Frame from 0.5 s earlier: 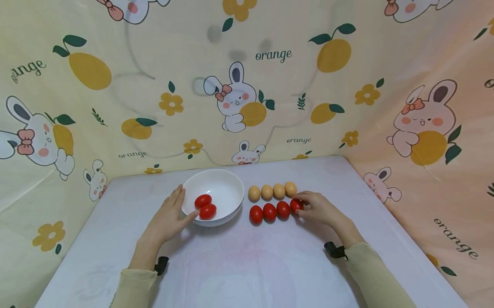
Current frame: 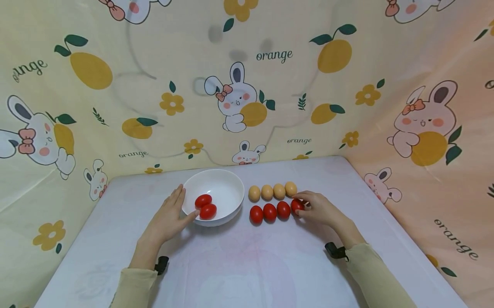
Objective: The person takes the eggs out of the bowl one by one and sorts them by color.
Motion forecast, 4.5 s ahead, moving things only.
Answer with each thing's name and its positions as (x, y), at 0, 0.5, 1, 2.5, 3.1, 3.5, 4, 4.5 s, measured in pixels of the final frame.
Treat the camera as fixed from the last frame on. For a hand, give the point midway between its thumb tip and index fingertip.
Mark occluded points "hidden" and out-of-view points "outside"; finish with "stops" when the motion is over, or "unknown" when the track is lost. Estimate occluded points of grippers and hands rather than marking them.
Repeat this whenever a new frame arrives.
right hand: (299, 205) (297, 197) (280, 187) (221, 198) (211, 207) stops

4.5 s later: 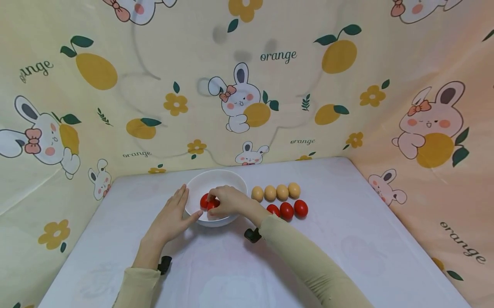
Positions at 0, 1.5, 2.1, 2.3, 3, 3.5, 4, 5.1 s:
red egg: (213, 204) (244, 187) (270, 188) (279, 190) (302, 194) (313, 199) (316, 206) (314, 207)
right hand: (214, 208) (246, 188) (272, 190) (281, 191) (305, 196) (314, 201) (318, 207) (316, 206)

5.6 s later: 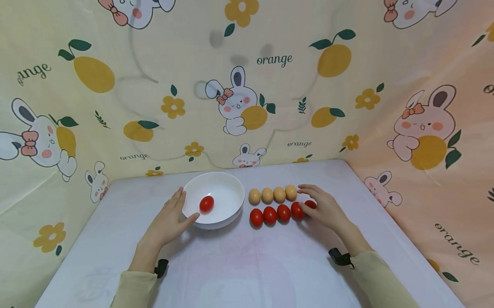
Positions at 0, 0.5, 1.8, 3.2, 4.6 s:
red egg: (206, 204) (206, 204) (206, 204) (206, 203) (220, 194)
right hand: (304, 198) (280, 194) (220, 198) (207, 205) (222, 196)

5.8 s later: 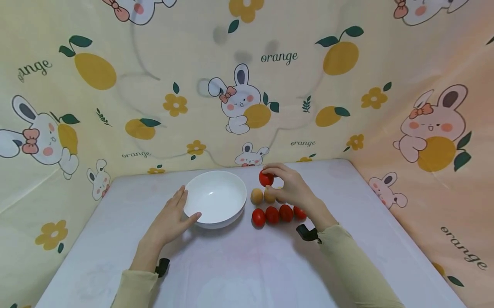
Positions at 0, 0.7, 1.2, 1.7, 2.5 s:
red egg: (266, 178) (301, 183) (320, 191) (328, 202) (327, 209)
right hand: (269, 181) (304, 185) (324, 193) (332, 204) (331, 208)

